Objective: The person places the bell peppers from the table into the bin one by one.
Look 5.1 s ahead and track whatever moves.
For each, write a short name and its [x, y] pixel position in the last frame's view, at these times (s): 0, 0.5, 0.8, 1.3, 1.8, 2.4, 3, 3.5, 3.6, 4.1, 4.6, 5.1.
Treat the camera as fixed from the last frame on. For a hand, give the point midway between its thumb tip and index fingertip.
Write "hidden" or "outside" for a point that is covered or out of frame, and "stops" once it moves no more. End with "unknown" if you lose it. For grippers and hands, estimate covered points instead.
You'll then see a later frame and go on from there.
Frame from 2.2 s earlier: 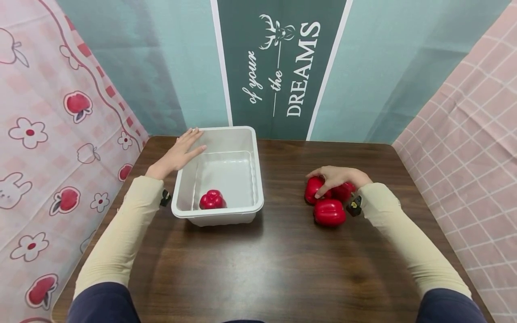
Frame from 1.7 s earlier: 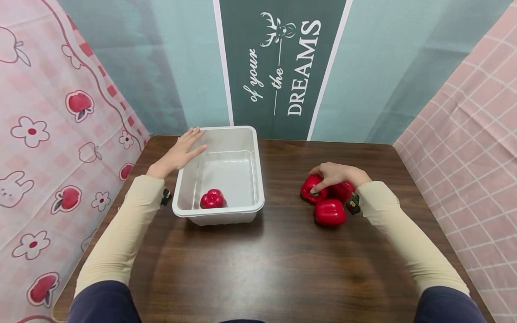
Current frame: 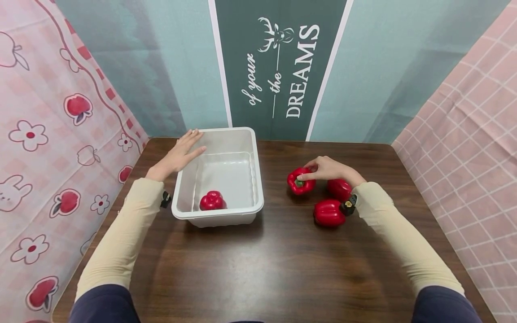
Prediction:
red bell pepper: [301, 182] [298, 183] [297, 181] [295, 179] [293, 178] [291, 178] [287, 175] [286, 171] stops
right hand: [307, 175] [305, 175] [305, 174] [303, 171] [302, 171] [299, 171] [296, 167] [295, 163] stops

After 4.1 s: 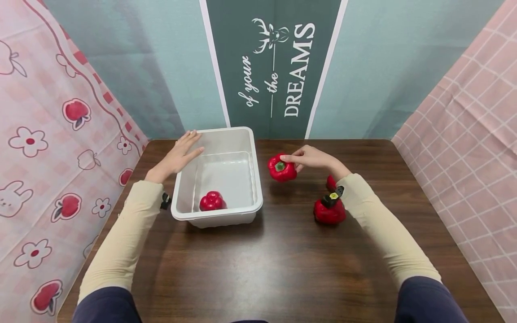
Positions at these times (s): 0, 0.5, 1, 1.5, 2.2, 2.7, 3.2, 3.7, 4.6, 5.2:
red bell pepper: [282, 168] [280, 169] [280, 170] [280, 165] [275, 159] [276, 161] [273, 161] [270, 159] [259, 153] [253, 154]
right hand: [291, 161] [289, 162] [289, 164] [289, 159] [284, 153] [285, 153] [282, 153] [281, 150] [269, 144] [264, 145]

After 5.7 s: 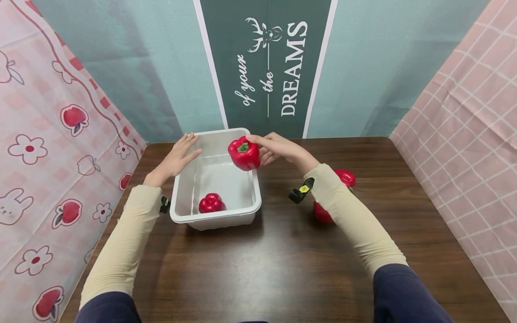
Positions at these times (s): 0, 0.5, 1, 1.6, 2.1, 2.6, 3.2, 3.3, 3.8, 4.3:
red bell pepper: [244, 153] [240, 152] [234, 156] [230, 160] [225, 164] [224, 163] [218, 158] [217, 157] [233, 171] [233, 171]
right hand: [255, 145] [250, 144] [245, 147] [241, 149] [237, 152] [232, 153] [227, 152] [226, 152] [229, 144] [239, 140]

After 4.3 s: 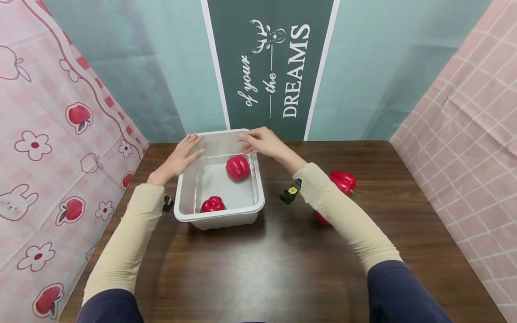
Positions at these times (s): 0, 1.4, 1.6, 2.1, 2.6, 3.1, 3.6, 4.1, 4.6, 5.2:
right hand: [243, 139] [264, 135] [267, 137] [268, 139] [272, 140] [275, 139] [278, 139] [279, 142] [282, 145] [285, 147]

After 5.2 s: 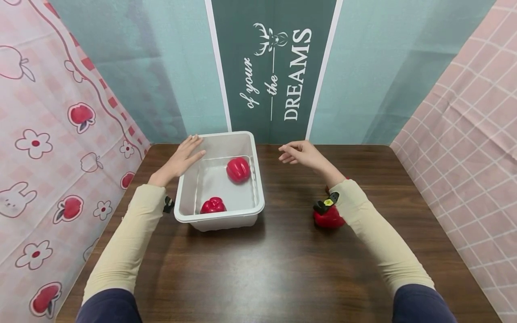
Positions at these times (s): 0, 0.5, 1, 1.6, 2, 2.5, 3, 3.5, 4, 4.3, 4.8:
right hand: [286, 149] [289, 152] [290, 155] [296, 156] [299, 157] [302, 160] [305, 161] [306, 163] [309, 164] [311, 166] [312, 171]

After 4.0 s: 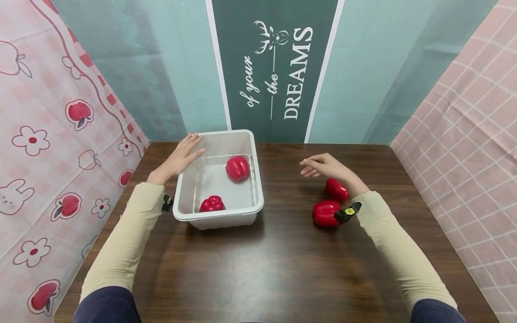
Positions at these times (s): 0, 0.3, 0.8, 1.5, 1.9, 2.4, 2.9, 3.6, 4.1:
right hand: [309, 164] [310, 166] [312, 171] [312, 178] [313, 180] [315, 182] [317, 183] [319, 188] [320, 192]

